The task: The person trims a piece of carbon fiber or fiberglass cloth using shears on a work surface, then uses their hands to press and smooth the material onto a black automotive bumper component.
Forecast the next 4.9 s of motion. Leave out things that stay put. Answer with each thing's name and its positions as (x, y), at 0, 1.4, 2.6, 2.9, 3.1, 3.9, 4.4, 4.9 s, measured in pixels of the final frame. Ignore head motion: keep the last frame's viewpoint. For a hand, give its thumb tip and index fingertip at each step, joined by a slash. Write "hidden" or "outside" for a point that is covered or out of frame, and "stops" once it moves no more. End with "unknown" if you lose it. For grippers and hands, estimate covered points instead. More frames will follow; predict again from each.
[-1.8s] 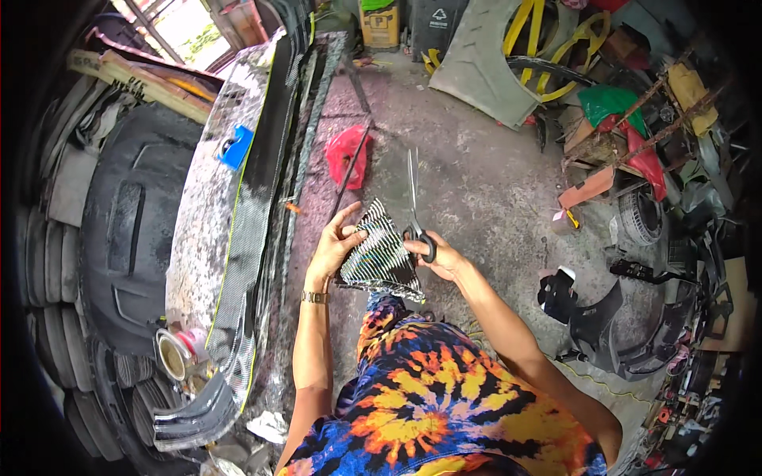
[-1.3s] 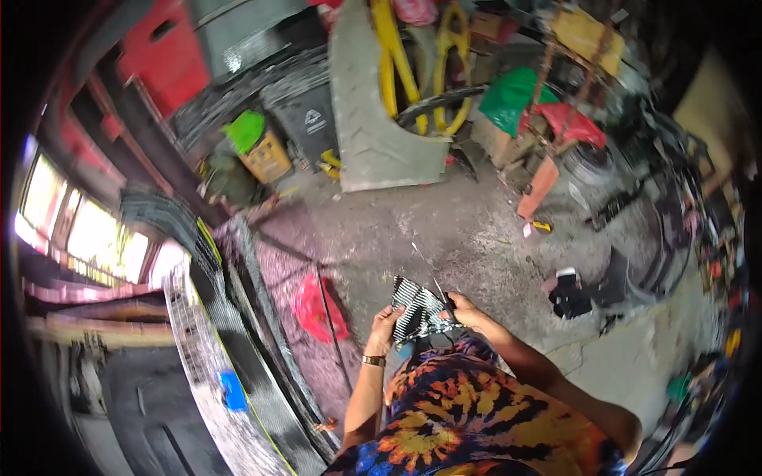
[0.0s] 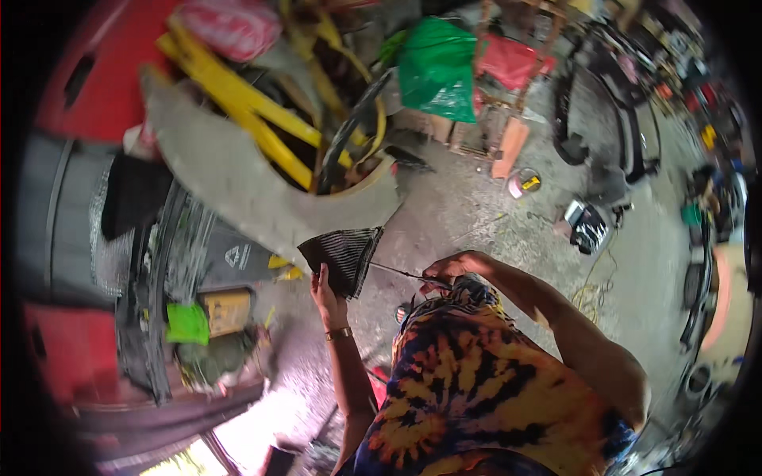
black-handled shears: (419, 278) (507, 287) (512, 355) outside outside outside stops
left hand: (324, 264)/(324, 263) (373, 6)/(374, 9) (505, 212)/(500, 206) (581, 266)/(576, 262) (612, 304)/(609, 302) (621, 400)/(621, 395) (622, 400)/(622, 394) (627, 384)/(627, 375)
right hand: (430, 284)/(428, 289) (501, 275)/(495, 284) (502, 341)/(507, 345) outside outside outside outside outside

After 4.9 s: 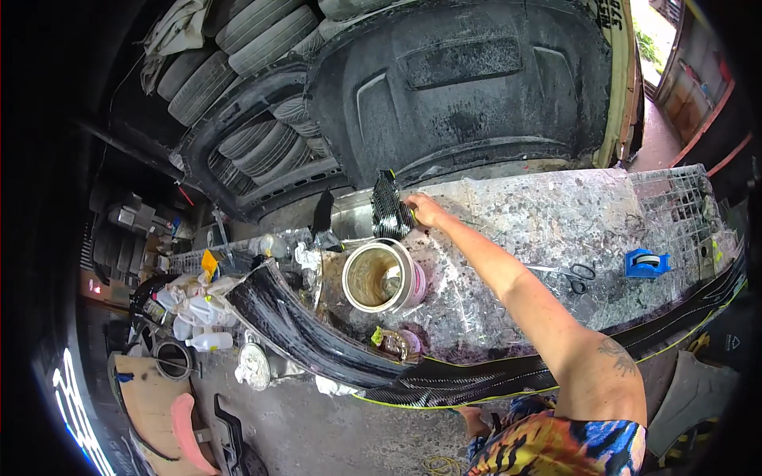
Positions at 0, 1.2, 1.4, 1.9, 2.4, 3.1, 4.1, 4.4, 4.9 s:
left hand: (413, 450)/(412, 452) (368, 416)/(368, 420) (365, 406)/(363, 417) (400, 414)/(407, 397) (387, 407)/(390, 392) (378, 387)/(369, 382) (388, 395)/(390, 379) (391, 400)/(397, 379) (402, 397)/(400, 372)
right hand: (411, 211)/(403, 203) (469, 460)/(470, 455) (457, 442)/(457, 429) (434, 411)/(429, 391) (445, 414)/(445, 402) (433, 414)/(432, 403) (407, 401)/(401, 386) (410, 402)/(404, 387) (410, 398)/(413, 381)

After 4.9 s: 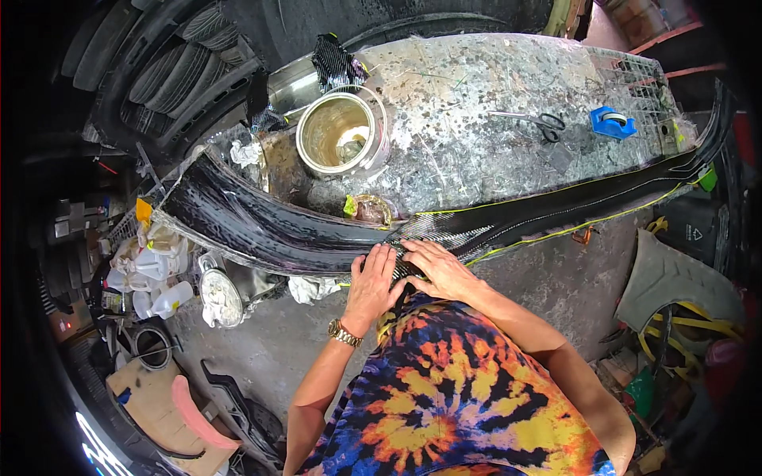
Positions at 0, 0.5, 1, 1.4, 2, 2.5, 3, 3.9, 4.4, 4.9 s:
left hand: (402, 280)/(393, 250) (404, 275)/(397, 245) (412, 270)/(396, 239) (407, 270)/(394, 240) (403, 272)/(392, 242) (423, 271)/(414, 242) (419, 272)/(405, 245) (408, 253)/(399, 228) (508, 294)/(497, 290) (560, 267)/(552, 265)
right hand: (413, 278)/(410, 257) (419, 264)/(413, 244) (425, 221)/(430, 212) (433, 245)/(439, 231) (430, 270)/(420, 245) (466, 262)/(457, 237) (479, 262)/(471, 236) (486, 302)/(484, 282) (584, 328)/(570, 321) (576, 353)/(569, 355)

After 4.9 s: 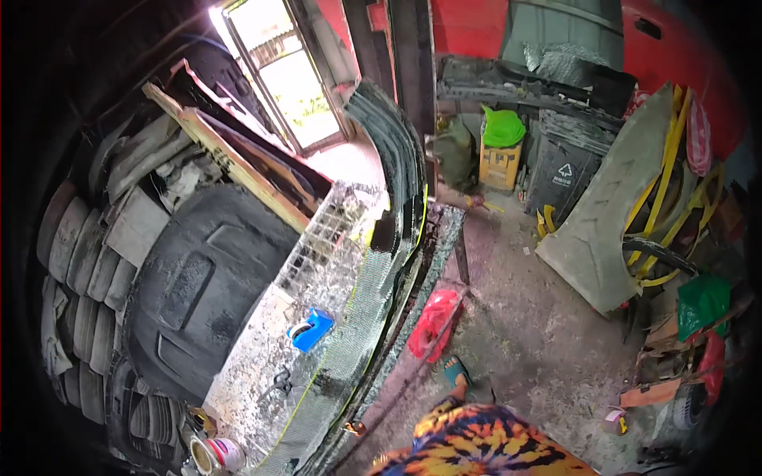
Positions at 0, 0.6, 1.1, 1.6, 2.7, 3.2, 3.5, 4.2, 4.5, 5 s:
left hand: (408, 431)/(404, 433) (441, 424)/(438, 428) (489, 415)/(486, 420) (527, 414)/(520, 416) outside unknown
right hand: (532, 442)/(536, 443) (564, 365)/(562, 365) (549, 311)/(541, 319) (532, 337)/(528, 339) outside unknown

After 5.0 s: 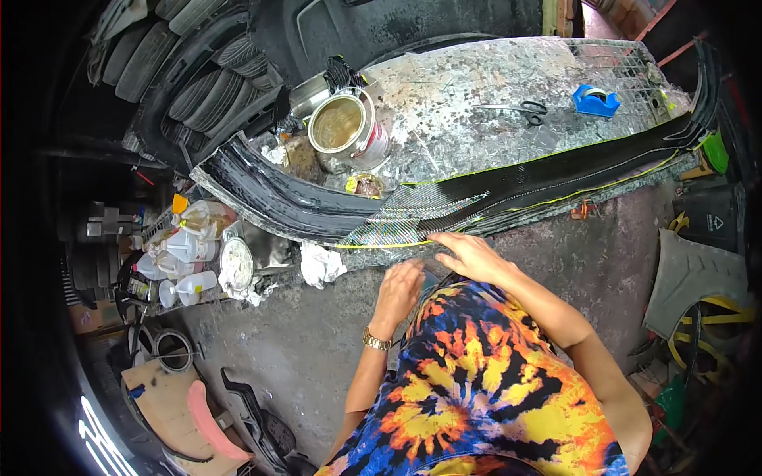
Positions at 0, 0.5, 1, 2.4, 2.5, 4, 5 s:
left hand: (423, 280)/(422, 266) (400, 271)/(398, 258) (411, 245)/(405, 225) (486, 234)/(483, 210) (491, 234)/(489, 210) (498, 185)/(492, 173) (564, 188)/(560, 169)
right hand: (440, 258)/(433, 237) (398, 243)/(383, 219) (443, 188)/(439, 169) (519, 219)/(515, 199) (520, 220)/(516, 200) (518, 228)/(511, 206) (525, 224)/(518, 204)

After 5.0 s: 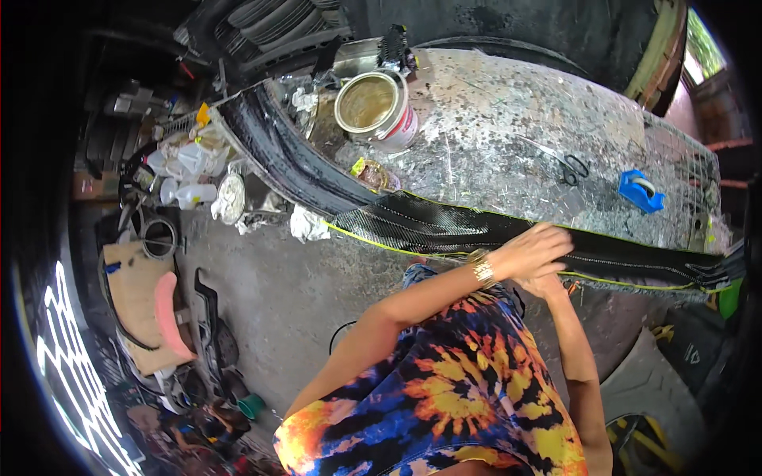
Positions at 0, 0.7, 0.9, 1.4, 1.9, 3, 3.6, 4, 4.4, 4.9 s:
left hand: (557, 265)/(563, 245) (372, 242)/(368, 228) (360, 245)/(357, 242) (369, 246)/(373, 230) (368, 245)/(372, 231) (355, 224)/(361, 211) (372, 264)/(376, 247) (397, 288)/(388, 286) (425, 286)/(418, 292) (445, 297)/(445, 303)
right hand: (508, 273)/(512, 251) (380, 244)/(382, 216) (377, 244)/(378, 214) (378, 241)/(380, 212) (383, 238)/(380, 214) (398, 242)/(394, 226) (413, 223)/(412, 207) (490, 209)/(500, 231) (444, 266)/(444, 264) (459, 210)/(458, 185)

